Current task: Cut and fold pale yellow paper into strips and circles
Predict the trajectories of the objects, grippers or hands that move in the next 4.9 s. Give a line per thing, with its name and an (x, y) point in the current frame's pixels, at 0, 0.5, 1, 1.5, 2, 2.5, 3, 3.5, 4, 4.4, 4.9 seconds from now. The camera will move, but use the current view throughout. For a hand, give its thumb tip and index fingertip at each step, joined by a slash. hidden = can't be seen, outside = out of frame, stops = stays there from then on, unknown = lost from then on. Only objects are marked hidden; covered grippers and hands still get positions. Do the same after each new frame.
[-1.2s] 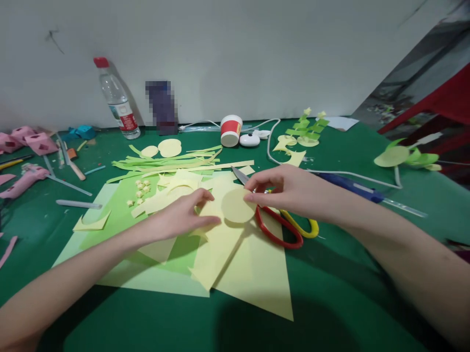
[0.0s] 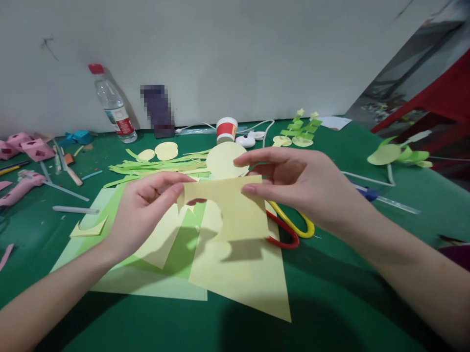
pale yellow paper circle: (226, 161) (247, 143) (229, 190) (229, 193) (227, 197) (227, 198) (229, 199) (229, 201) (230, 202) (232, 205) (233, 205)
pale yellow paper piece with round cutout: (234, 207) (235, 206) (244, 208) (237, 207) (236, 214) (236, 215) (238, 217) (238, 219) (240, 221) (243, 224) (244, 225)
left hand: (181, 186)/(193, 186) (228, 205)/(226, 225) (217, 199)/(228, 209) (217, 202)/(225, 212) (214, 202)/(219, 216) (216, 204)/(223, 212) (217, 206)/(231, 210) (217, 208)/(229, 212) (212, 205)/(214, 223) (213, 208)/(215, 220) (217, 212)/(216, 223)
right hand: (242, 189)/(234, 169) (259, 168)/(253, 159) (244, 183)/(243, 170) (239, 192)/(239, 199) (239, 197)/(239, 208) (239, 199)/(240, 208) (241, 202)/(243, 209) (240, 204)/(238, 209) (243, 195)/(247, 212) (241, 196)/(243, 212) (240, 201)/(234, 209)

